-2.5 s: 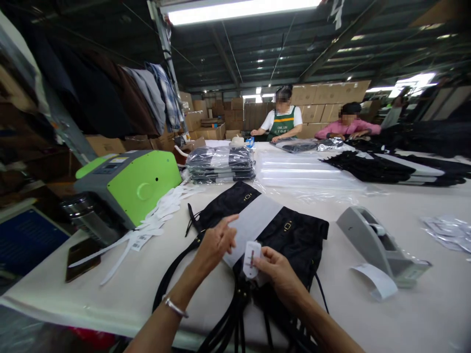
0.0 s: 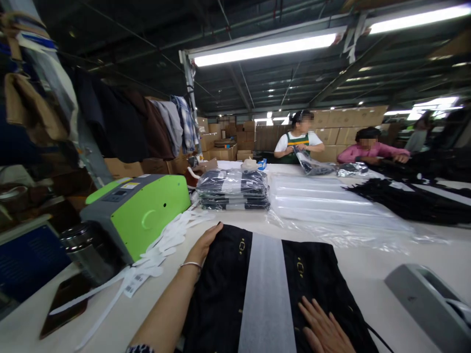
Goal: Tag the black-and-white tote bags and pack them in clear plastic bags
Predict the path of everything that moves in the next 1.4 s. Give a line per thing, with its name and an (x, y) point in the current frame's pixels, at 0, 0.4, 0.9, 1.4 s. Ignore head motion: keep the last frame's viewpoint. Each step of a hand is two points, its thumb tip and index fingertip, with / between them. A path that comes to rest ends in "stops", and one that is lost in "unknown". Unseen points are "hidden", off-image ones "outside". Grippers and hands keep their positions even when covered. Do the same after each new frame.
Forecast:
left hand: (225, 222)/(227, 231) (223, 224)/(218, 221) (220, 238)/(220, 226) (310, 245)/(295, 252)
right hand: (306, 333)/(294, 307) (302, 326)/(294, 301) (334, 312)/(321, 296) (351, 284)/(342, 277)

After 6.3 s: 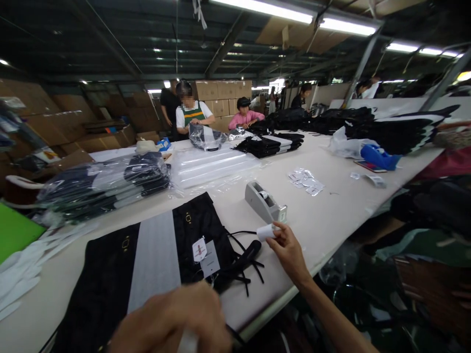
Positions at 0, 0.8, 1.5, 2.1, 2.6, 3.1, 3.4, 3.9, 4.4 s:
white label backing sheet: (266, 232) (257, 268) (257, 272) (268, 281) (280, 287) outside outside hidden hidden
white barcode sticker: hidden hidden hidden hidden (279, 285) (333, 285) (336, 294) (275, 284) (225, 269)
left hand: (220, 286)/(222, 277) (258, 260)/(259, 256) (257, 271)/(254, 281) (258, 280)/(262, 291) (271, 293)/(274, 300) outside (332, 331)/(327, 301) (268, 286)/(269, 289) (213, 253)/(210, 238)
right hand: (268, 237)/(272, 226) (277, 260)/(274, 252) (258, 273)/(255, 274) (282, 271)/(273, 261) (287, 287)/(287, 295) (340, 292)/(345, 292) (352, 308)/(352, 304) (298, 278)/(294, 264) (223, 271)/(229, 273)

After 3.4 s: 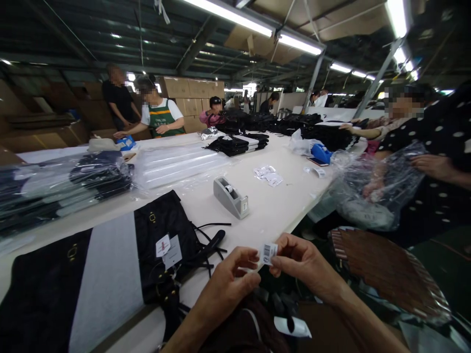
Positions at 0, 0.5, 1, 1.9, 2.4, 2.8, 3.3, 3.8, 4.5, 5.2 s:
white hang tags in plastic sleeve: (163, 245) (163, 245) (163, 245) (163, 245) (163, 245) (167, 240) (159, 233) (152, 236) (172, 225) (182, 226)
white barcode sticker: (268, 254) (227, 258) (178, 250) outside outside outside outside outside hidden hidden
left hand: (263, 281)/(264, 262) (222, 261)/(221, 263) (175, 244)/(173, 231) (128, 242)/(111, 230) (72, 272)/(77, 273) (152, 247)/(147, 253) (151, 243)/(150, 244) (133, 251)/(137, 248) (127, 301)/(135, 260) (104, 220)/(94, 213)
right hand: (271, 258)/(277, 258) (243, 249)/(243, 239) (175, 251)/(183, 254) outside (178, 241)/(182, 231) (184, 242)/(181, 232) (154, 225)/(150, 224) (142, 229)/(146, 223) (172, 218)/(170, 209) (160, 192)/(168, 184)

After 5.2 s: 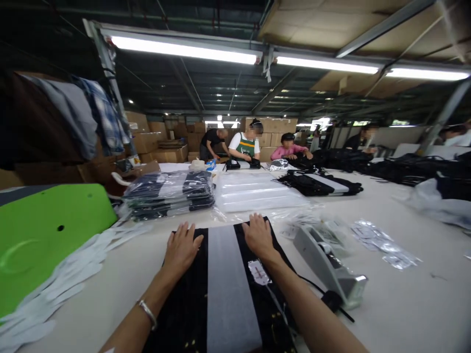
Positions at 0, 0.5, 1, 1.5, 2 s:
white barcode sticker: hidden (114, 338) (112, 335) (178, 269) (211, 236)
left hand: (198, 238)/(192, 227) (195, 240)/(189, 232) (195, 243)/(192, 237) (199, 239)/(198, 231) (237, 211)/(235, 211)
right hand: (245, 225)/(250, 217) (261, 213)/(258, 219) (263, 232)/(258, 227) (247, 233)/(249, 227) (246, 231)/(248, 225)

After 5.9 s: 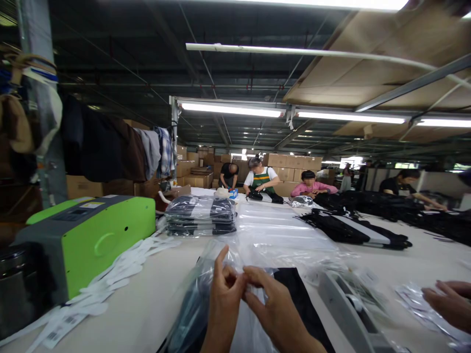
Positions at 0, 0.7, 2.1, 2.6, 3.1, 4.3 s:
clear plastic bag: (228, 284) (235, 290) (238, 296) (237, 298) (240, 297) (245, 163)
left hand: (244, 268)/(225, 248) (224, 283)/(205, 265) (224, 313)/(226, 310) (226, 326)/(220, 346) (213, 326)/(223, 303) (181, 158)/(184, 152)
right hand: (244, 295)/(240, 273) (253, 316)/(241, 313) (234, 341)/(227, 328) (244, 322)/(250, 320) (218, 320)/(225, 307) unknown

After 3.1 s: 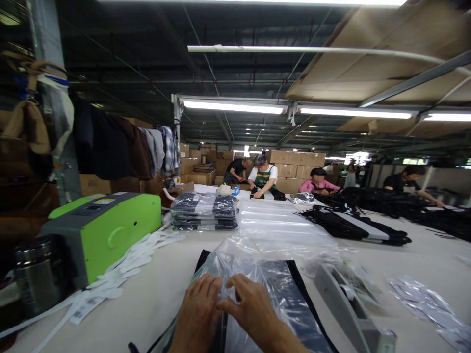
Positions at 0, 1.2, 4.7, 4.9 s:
clear plastic bag: (239, 284) (245, 162) hidden (245, 268)
left hand: (216, 308)/(224, 290) (184, 158)/(187, 153) unknown

